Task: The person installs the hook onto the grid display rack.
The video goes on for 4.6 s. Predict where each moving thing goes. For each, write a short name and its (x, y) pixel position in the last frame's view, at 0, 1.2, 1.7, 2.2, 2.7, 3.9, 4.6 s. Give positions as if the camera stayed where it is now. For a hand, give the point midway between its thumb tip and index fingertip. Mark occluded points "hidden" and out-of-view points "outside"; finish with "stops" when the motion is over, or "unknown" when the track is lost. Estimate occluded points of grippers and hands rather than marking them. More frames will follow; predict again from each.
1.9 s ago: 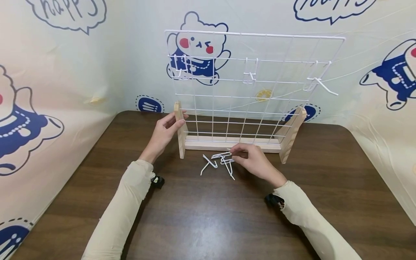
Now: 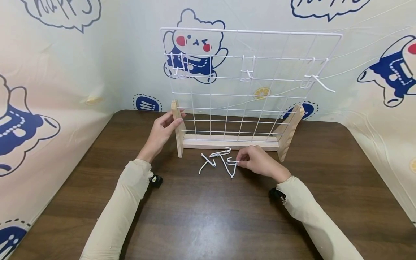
white wire hook: (233, 164) (240, 161) (241, 160) (245, 154) (253, 139) (277, 112) (276, 104)
right hand: (232, 164) (238, 159) (239, 159) (243, 153) (248, 140) (273, 112) (273, 104)

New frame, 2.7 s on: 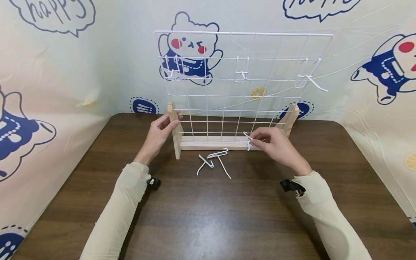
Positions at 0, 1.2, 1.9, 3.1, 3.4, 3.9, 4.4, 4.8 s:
white wire hook: (249, 139) (272, 112) (271, 105) stops
right hand: (245, 141) (268, 112) (268, 104) (267, 114) (261, 120) (251, 126) (238, 136) (226, 145)

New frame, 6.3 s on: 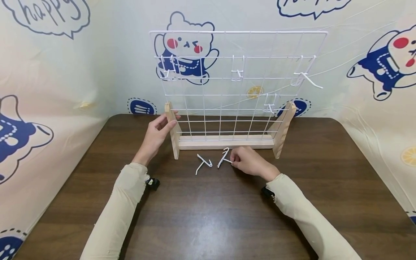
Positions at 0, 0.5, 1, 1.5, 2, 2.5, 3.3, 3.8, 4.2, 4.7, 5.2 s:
white wire hook: (224, 159) (230, 159) (232, 158) (232, 158) (231, 149) (230, 136) (231, 135) (233, 138) (236, 130) (234, 127) (234, 121)
right hand: (226, 163) (234, 158) (228, 154) (224, 156) (224, 151) (223, 136) (229, 134) (229, 133) (230, 129) (229, 126) (229, 118)

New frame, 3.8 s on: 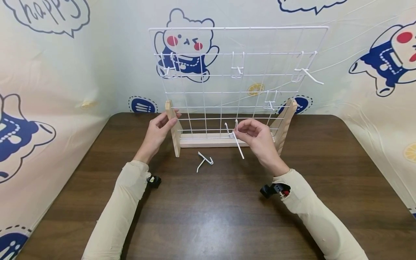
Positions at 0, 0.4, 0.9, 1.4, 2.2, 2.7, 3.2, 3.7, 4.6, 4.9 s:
white wire hook: (233, 135) (237, 128) (235, 125) (234, 119) (231, 104) stops
right hand: (229, 130) (231, 126) (229, 123) (229, 115) (227, 100) (227, 103) (228, 112) (223, 119) (203, 145) (198, 156)

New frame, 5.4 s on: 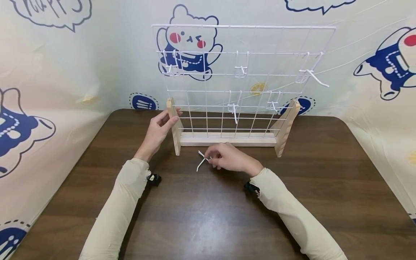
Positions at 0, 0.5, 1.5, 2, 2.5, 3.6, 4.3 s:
white wire hook: (205, 159) (205, 159) (212, 161) (214, 159) (215, 154) (220, 144) (211, 148)
right hand: (202, 160) (198, 157) (207, 160) (211, 160) (208, 153) (205, 150) (203, 147)

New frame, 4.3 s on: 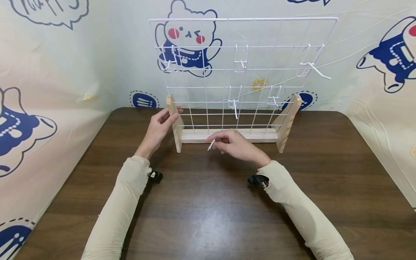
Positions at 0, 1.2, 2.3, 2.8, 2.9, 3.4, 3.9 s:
white wire hook: (212, 144) (217, 133) (206, 121) (200, 117) (200, 118) (199, 124) (200, 123)
right hand: (203, 144) (212, 137) (199, 124) (193, 118) (193, 117) (192, 121) (199, 125)

